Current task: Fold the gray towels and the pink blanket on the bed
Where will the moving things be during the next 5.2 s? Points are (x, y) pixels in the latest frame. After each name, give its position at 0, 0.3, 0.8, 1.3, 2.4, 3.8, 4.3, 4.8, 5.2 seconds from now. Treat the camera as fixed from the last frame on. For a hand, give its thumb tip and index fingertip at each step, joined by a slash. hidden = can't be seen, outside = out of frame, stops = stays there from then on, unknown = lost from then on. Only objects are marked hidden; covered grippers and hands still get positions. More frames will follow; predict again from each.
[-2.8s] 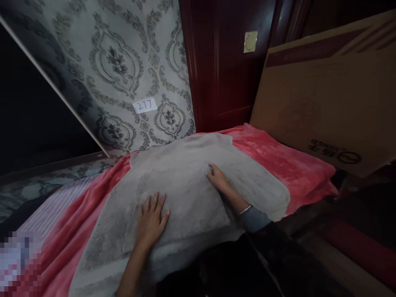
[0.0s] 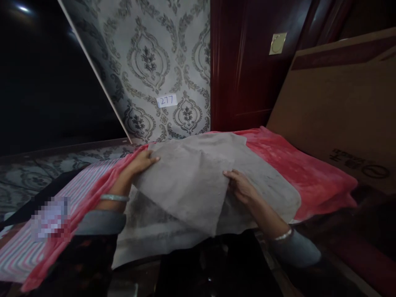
small folded gray towel: (186, 185) (193, 189) (196, 190) (197, 195) (197, 194) (189, 188) (193, 186) (194, 184) (195, 184)
left hand: (158, 156)/(156, 156) (176, 158)/(175, 152) (193, 173)/(192, 163) (202, 165)/(201, 156) (197, 171)/(195, 161) (162, 182)/(160, 179) (168, 182)/(167, 180) (170, 186)/(167, 182) (170, 185)/(167, 182)
right hand: (222, 174)/(220, 171) (216, 199)/(219, 194) (211, 200)/(213, 200) (222, 190)/(217, 193) (226, 182)/(224, 183) (213, 168)/(212, 171) (217, 171)/(218, 175) (220, 176)/(223, 180) (220, 178)/(223, 181)

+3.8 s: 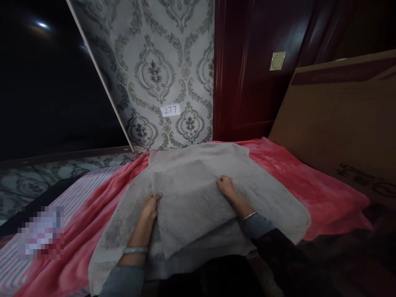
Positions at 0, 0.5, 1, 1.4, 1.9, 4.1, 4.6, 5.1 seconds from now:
small folded gray towel: (191, 201) (195, 200) (197, 197) (198, 197) (199, 200) (194, 199) (193, 187) (202, 195)
left hand: (163, 194)/(161, 190) (169, 194)/(168, 192) (171, 199)/(168, 194) (172, 198)/(168, 195) (172, 200)/(167, 196) (161, 199)/(165, 198) unknown
right hand: (216, 180)/(216, 183) (221, 184)/(221, 188) (223, 189)/(227, 193) (224, 191)/(227, 195) (225, 193)/(226, 197) (220, 182)/(218, 179) (222, 173)/(221, 159) (229, 185)/(228, 178)

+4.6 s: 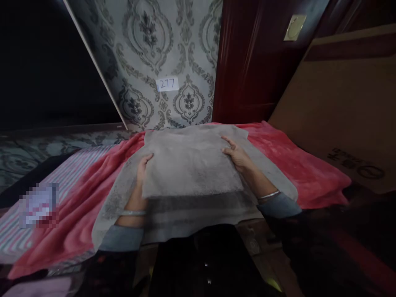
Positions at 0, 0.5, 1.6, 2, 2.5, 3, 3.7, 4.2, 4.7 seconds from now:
small folded gray towel: (189, 165) (197, 173) stops
right hand: (220, 152)/(219, 139) (224, 165)/(224, 159) unknown

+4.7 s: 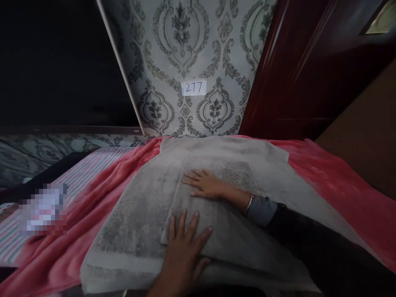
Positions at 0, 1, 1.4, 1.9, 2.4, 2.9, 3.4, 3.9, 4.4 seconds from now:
left hand: (203, 253)/(212, 229) (203, 253)/(209, 230) (199, 226)/(204, 214) (214, 175)/(210, 165) (211, 173)/(203, 163) (210, 174)/(204, 165) (222, 180)/(213, 167) (201, 178)/(197, 167) (210, 185)/(208, 171)
right hand: (190, 194)/(182, 180) (198, 190)/(194, 177) (239, 189)/(236, 176) (230, 178)/(231, 168) (231, 177)/(231, 168) (242, 170)/(236, 162) (238, 174)/(233, 166) (231, 174)/(230, 165) (227, 188)/(225, 174)

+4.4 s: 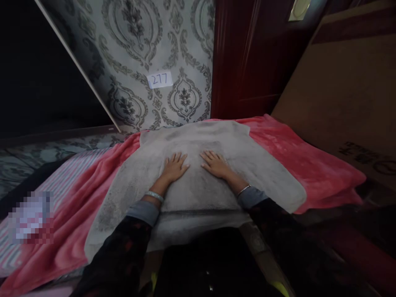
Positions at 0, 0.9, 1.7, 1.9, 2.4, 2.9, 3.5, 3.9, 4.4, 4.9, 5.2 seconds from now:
left hand: (188, 165)/(185, 155) (195, 205)/(197, 188) (190, 212)/(191, 192) (191, 212)/(191, 192) (193, 212)/(189, 191) (187, 210)/(190, 192) (176, 207)/(187, 194) (177, 202)/(187, 192) (188, 176)/(189, 164) (192, 166)/(190, 155) (191, 165)/(190, 155)
right hand: (202, 164)/(200, 154) (206, 205)/(201, 189) (238, 195)/(234, 187) (234, 197)/(231, 188) (216, 201)/(214, 199) (205, 195)/(204, 194) (232, 189)/(229, 187) (228, 176)/(226, 160) (213, 161)/(212, 148) (199, 160)/(199, 151) (199, 159)/(199, 151)

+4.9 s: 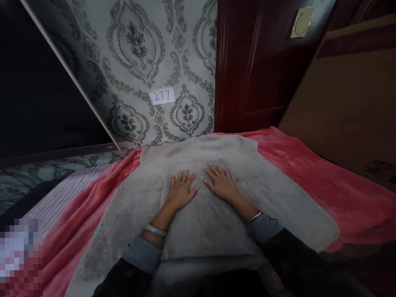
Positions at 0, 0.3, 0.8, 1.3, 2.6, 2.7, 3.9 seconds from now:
small folded gray towel: (204, 205) (204, 205) (204, 205) (204, 205) (202, 205) (201, 205) (208, 217)
left hand: (197, 188)/(195, 175) (196, 187)/(195, 175) (195, 185)/(193, 174) (189, 197)/(189, 182) (191, 249)/(196, 231) (189, 247)/(194, 229) (194, 267)/(207, 257)
right hand: (205, 181)/(205, 170) (205, 180)/(205, 169) (205, 178)/(204, 168) (232, 204)/(230, 190) (215, 232)/(211, 233) (213, 232)/(210, 232) (228, 254)/(222, 245)

